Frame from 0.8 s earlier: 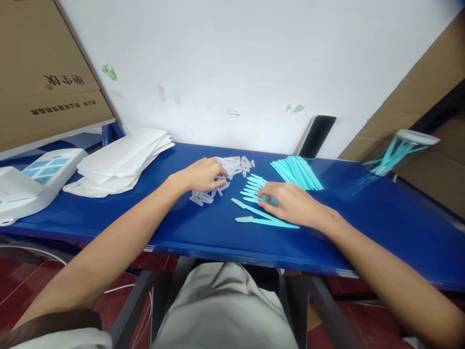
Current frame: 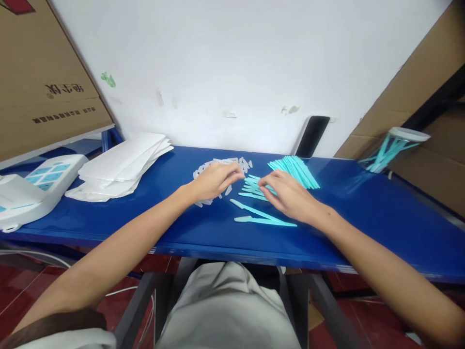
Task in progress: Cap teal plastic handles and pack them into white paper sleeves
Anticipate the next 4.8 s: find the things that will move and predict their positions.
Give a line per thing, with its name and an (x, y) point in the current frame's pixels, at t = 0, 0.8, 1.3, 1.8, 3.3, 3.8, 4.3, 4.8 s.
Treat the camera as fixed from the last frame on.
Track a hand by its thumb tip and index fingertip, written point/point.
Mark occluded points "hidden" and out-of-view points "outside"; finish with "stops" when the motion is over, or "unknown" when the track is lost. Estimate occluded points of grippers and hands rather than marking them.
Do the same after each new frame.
teal plastic handle: (260, 181) (263, 172) (262, 180) (253, 200) (263, 205) stops
teal plastic handle: hidden hidden hidden hidden (264, 180) (262, 182) (255, 195) (261, 199)
translucent plastic cap: (242, 174) (245, 169) (255, 178) (242, 198) stops
translucent plastic cap: hidden hidden hidden hidden (247, 176) (251, 180) (245, 190) (245, 192)
left hand: (243, 173)/(237, 180) (241, 167)/(247, 168) (252, 175)/(255, 180) (233, 187)/(226, 184) (243, 180)/(248, 178) (247, 181)/(253, 182) (233, 177)/(231, 178) (227, 185)/(224, 184)
right hand: (262, 190)/(259, 191) (270, 176)/(265, 174) (264, 183)/(257, 182) (257, 199)/(259, 204) (272, 182)/(267, 182) (267, 181)/(263, 183) (259, 195)/(257, 199) (264, 193)/(265, 195)

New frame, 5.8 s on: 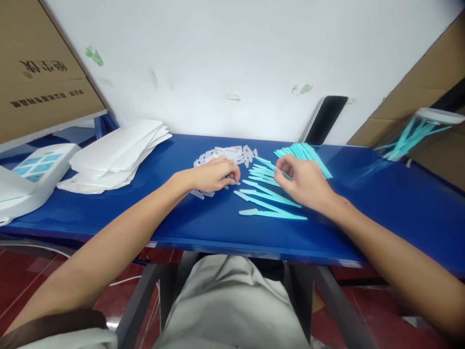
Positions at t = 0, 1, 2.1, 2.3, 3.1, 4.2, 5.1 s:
teal plastic handle: hidden hidden hidden hidden (268, 164) (259, 184) hidden
translucent plastic cap: (238, 181) (245, 159) (251, 161) (254, 166) hidden hidden hidden
left hand: (235, 181)/(236, 184) (247, 160)/(246, 161) (251, 161)/(249, 162) (253, 166)/(253, 167) (248, 159)/(250, 162) (226, 155)/(229, 151) (223, 181)/(223, 180)
right hand: (277, 172)/(278, 173) (273, 173)/(270, 172) (273, 169)/(269, 173) (271, 171)/(268, 173) (275, 168)/(270, 169) (263, 183)/(262, 186) (267, 180)/(271, 182)

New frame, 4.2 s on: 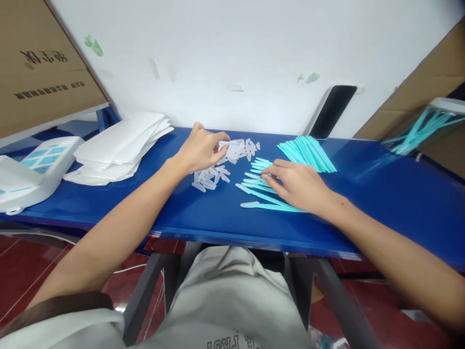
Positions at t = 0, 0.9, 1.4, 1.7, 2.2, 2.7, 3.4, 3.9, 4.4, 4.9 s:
teal plastic handle: hidden (266, 170) (268, 161) (270, 157) (268, 166) (263, 178) hidden hidden hidden hidden
teal plastic handle: hidden hidden hidden hidden hidden hidden (269, 171) (270, 159) (267, 163) (267, 167)
translucent plastic cap: hidden (230, 174) (230, 174) (230, 174) (232, 173) (233, 173) (236, 169) (245, 155) (249, 159) (256, 164)
left hand: (227, 148)/(231, 144) (225, 174)/(224, 174) (241, 153)/(242, 151) (243, 157)/(246, 155) (256, 167)/(260, 167) (228, 173)/(232, 173) (230, 170)/(227, 172) (238, 161)/(235, 166) (243, 157)/(238, 166) (236, 153)/(237, 154)
right hand: (265, 176)/(263, 179) (269, 173)/(272, 175) (276, 165)/(270, 165) (280, 160)/(273, 161) (273, 168)/(268, 169) (268, 173)/(268, 175) (274, 173)/(272, 177) (277, 163)/(272, 163) (274, 166)/(270, 168) (274, 169)/(267, 167)

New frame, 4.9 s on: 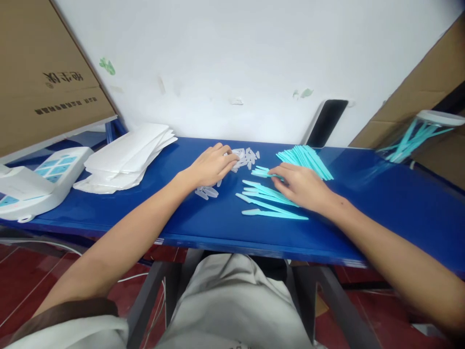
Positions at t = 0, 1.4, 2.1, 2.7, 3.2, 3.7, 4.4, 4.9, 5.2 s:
left hand: (237, 162)/(238, 162) (240, 172)/(241, 175) (249, 161)/(245, 160) (258, 171)/(246, 174) (235, 166)/(237, 163) (239, 166)/(241, 164) (242, 159)/(246, 160) (241, 161)/(249, 159) (248, 168)/(255, 167)
right hand: (273, 177)/(267, 175) (276, 172)/(273, 173) (276, 167)/(268, 163) (274, 171)/(266, 164) (271, 174)/(271, 176) (277, 176)/(276, 176) (277, 167)/(275, 171) (276, 170)/(273, 172) (273, 170)/(269, 169)

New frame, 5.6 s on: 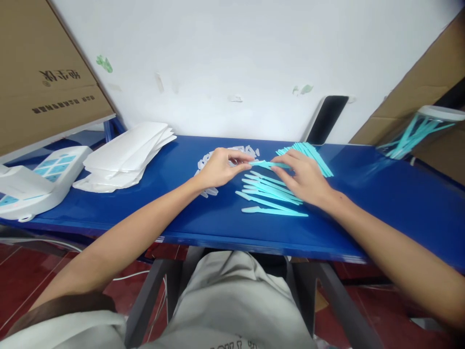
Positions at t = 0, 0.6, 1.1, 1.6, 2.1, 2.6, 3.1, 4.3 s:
left hand: (254, 165)/(255, 163) (236, 163)/(240, 159) (230, 168)/(235, 166) (231, 168)/(233, 167) (232, 168)/(233, 169) (236, 170)/(236, 171) (238, 172)/(237, 173) (245, 163)/(245, 163)
right hand: (274, 168)/(268, 167) (279, 170)/(269, 165) (280, 170)/(277, 169) (281, 171)/(277, 175) (283, 170)/(283, 173) (280, 169)/(280, 172) (275, 169)/(275, 170) (274, 167)/(269, 166)

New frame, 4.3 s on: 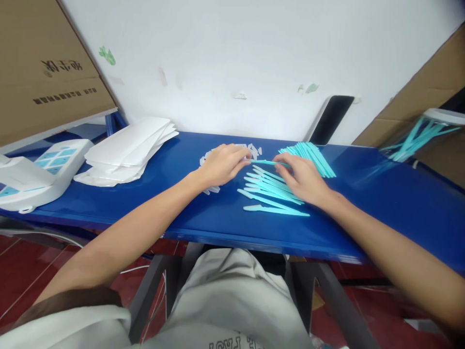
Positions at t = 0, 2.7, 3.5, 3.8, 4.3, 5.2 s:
teal plastic handle: (276, 210) (276, 210) (274, 198) hidden hidden hidden
bunch of capped teal handles: hidden (268, 186) (269, 184) (263, 179) (261, 178) (261, 175)
left hand: (248, 161)/(248, 161) (205, 180)/(207, 190) (206, 146)/(197, 155) (209, 145)/(203, 157) (207, 144)/(205, 156) (218, 151)/(215, 160)
right hand: (277, 166)/(271, 164) (274, 222)/(270, 171) (271, 208)/(257, 163) (264, 195)/(253, 163) (266, 188)/(250, 165) (265, 184)/(259, 178)

